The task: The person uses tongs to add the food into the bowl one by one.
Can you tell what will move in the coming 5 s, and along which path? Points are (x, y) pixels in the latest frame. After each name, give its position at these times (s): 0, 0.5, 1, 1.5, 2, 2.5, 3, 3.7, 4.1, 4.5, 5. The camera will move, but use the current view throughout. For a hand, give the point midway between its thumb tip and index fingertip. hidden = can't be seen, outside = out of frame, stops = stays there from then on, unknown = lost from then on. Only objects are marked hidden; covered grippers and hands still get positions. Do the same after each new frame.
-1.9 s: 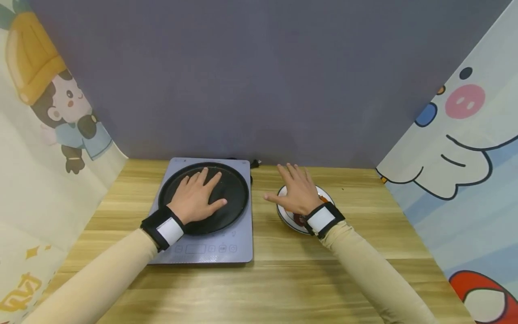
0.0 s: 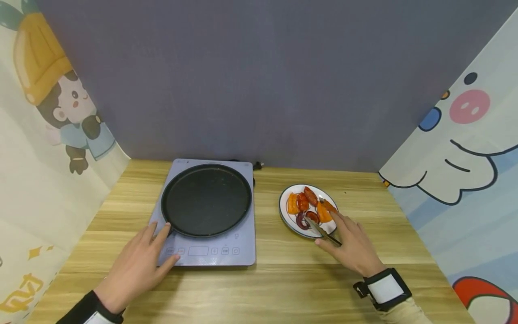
metal tongs with red handle end: (333, 238) (333, 238) (333, 238) (344, 242) (346, 241) (345, 242) (345, 240) (344, 228) (344, 224) (343, 220) (339, 214)
left hand: (173, 243) (155, 252) (141, 257) (143, 256) stops
right hand: (328, 228) (344, 241) (355, 251) (357, 251) (357, 253) (358, 253) (360, 252) (360, 239) (358, 236) (357, 230) (354, 227)

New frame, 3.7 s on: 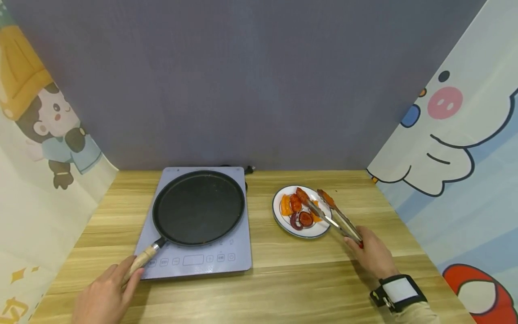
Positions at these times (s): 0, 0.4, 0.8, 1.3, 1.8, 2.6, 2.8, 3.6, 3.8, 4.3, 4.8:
metal tongs with red handle end: (341, 225) (340, 220) (340, 217) (335, 211) (336, 210) (335, 210) (335, 210) (336, 209) (336, 209) (335, 207) (332, 204)
reddish-brown chicken wing: (303, 195) (303, 195) (303, 195) (303, 195) (303, 195) (303, 195) (303, 195) (303, 193) (302, 192) (300, 187) (294, 182)
right hand: (353, 236) (351, 232) (350, 227) (347, 224) (347, 223) (347, 223) (346, 222) (346, 221) (346, 221) (345, 215) (341, 215)

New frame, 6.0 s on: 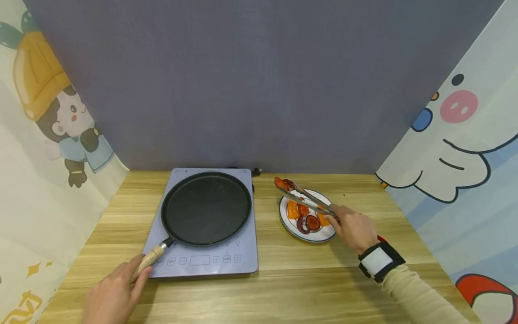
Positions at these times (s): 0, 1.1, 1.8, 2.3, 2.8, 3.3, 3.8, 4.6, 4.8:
metal tongs with red handle end: (316, 204) (291, 202) (273, 201) (258, 202) (239, 202) (234, 196) (232, 188) (229, 185) (229, 185)
reddish-brown chicken wing: (282, 184) (256, 185) (235, 189) (220, 192) (201, 200) (198, 193) (199, 187) stops
right hand: (331, 217) (304, 212) (286, 211) (272, 208) (256, 208) (250, 201) (250, 193) (244, 189) (244, 190)

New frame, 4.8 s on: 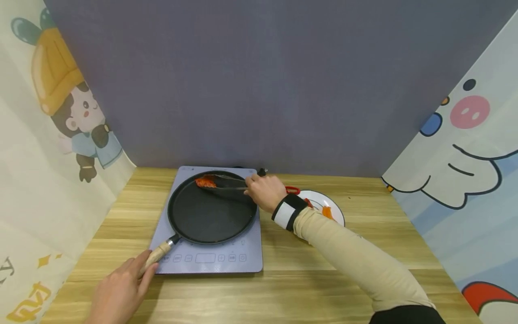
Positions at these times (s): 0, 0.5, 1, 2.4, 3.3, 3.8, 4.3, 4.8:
metal tongs with red handle end: (236, 184) (239, 187) (239, 186) (242, 191) (260, 196) (273, 197) (283, 194) (292, 196)
right hand: (250, 190) (254, 195) (255, 192) (255, 200) (272, 204) (284, 205) (295, 204) (304, 207)

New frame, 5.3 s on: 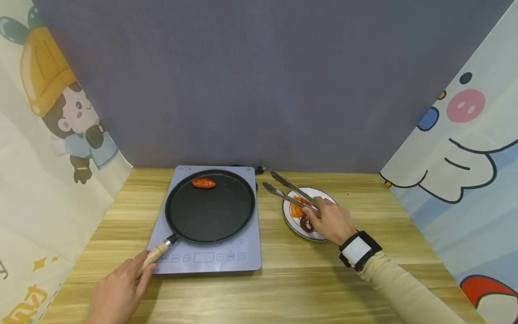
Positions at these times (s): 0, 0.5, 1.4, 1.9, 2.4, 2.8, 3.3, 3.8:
metal tongs with red handle end: (299, 197) (310, 202) (325, 208) (332, 215) (341, 222) (344, 226) (349, 230) (348, 228)
right hand: (310, 207) (321, 212) (338, 220) (346, 226) (353, 233) (357, 236) (361, 239) (361, 240)

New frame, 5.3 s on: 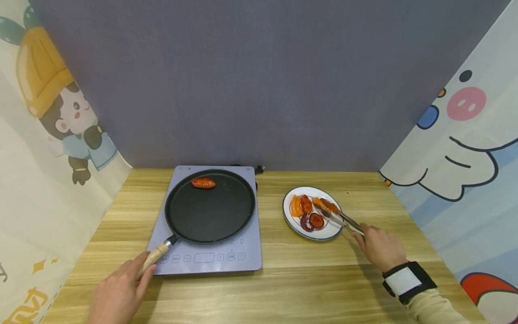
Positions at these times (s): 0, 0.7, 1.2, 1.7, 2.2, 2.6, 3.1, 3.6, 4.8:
metal tongs with red handle end: (347, 222) (348, 222) (348, 220) (348, 219) (345, 210) (338, 205) (329, 201) (319, 198) (291, 197)
orange food slice: (322, 205) (322, 202) (322, 200) (322, 199) (318, 191) (309, 184) (301, 181) (291, 181) (261, 181)
right hand: (361, 238) (361, 234) (362, 232) (363, 232) (358, 223) (350, 215) (342, 212) (332, 211) (305, 208)

